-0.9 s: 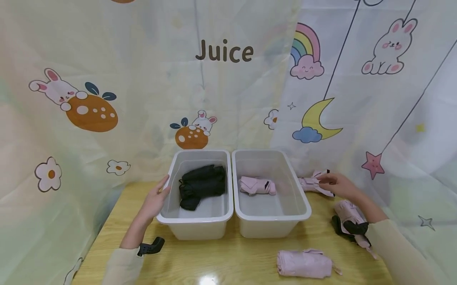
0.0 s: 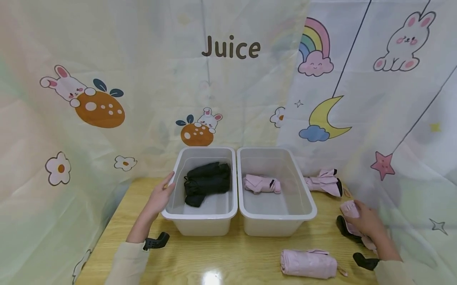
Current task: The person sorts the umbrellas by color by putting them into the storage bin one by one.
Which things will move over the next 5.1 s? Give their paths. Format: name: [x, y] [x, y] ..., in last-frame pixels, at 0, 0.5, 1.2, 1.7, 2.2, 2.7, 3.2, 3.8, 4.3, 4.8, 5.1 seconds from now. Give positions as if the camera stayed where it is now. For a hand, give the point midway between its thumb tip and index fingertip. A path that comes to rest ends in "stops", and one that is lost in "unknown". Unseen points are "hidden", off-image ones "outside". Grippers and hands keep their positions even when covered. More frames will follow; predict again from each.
loosely folded pink umbrella with black lining: [356, 222] [353, 220] [353, 216] [350, 184] [318, 162] [284, 158] [265, 164] [261, 167] [258, 169] [259, 174] [262, 173]
right hand: [353, 208] [352, 211] [352, 207] [346, 179] [312, 158] [279, 156] [262, 162] [257, 165] [256, 166] [258, 167] [259, 162]

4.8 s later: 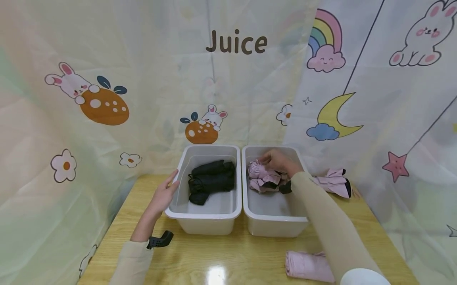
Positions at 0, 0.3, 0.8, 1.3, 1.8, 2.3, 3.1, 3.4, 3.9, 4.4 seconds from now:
strapped pink umbrella with black lining: [332, 183] [332, 183] [332, 183] [332, 183] [332, 183] [324, 187] [331, 196] [333, 186] [329, 155] [299, 151]
right hand: [264, 165] [264, 161] [287, 155] [319, 161] [320, 179] [320, 186] [324, 187] [330, 180] [325, 153] [294, 149]

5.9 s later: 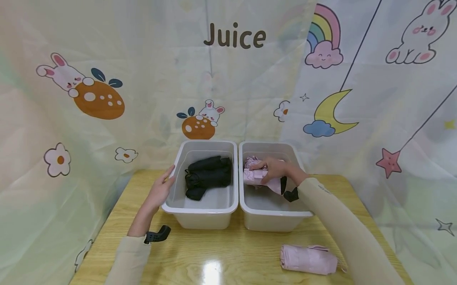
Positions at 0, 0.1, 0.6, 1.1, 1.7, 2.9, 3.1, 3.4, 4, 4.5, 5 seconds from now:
strapped pink umbrella with black lining: [263, 179] [263, 180] [263, 186] [262, 191] stops
tightly rolled pink umbrella: [308, 260] [308, 260] [308, 260] [308, 260] [308, 260] [308, 260] [307, 260] [306, 259] [308, 249] [335, 243] [351, 196]
right hand: [257, 177] [258, 179] [257, 185] [258, 187] [260, 180] [308, 249] [303, 259] [301, 261] [305, 249] [333, 242] [350, 197]

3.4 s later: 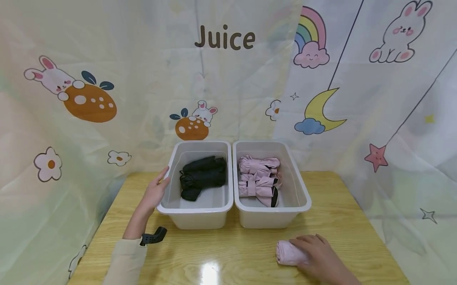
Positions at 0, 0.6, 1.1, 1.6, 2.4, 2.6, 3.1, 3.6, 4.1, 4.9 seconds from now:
tightly rolled pink umbrella: [301, 254] [302, 244] [328, 237] [341, 190] [276, 159] [267, 161] [260, 165] [257, 172] [256, 174] [257, 176]
right hand: [295, 255] [299, 244] [326, 236] [340, 192] [270, 158] [261, 159] [254, 164] [253, 171] [251, 173] [253, 170]

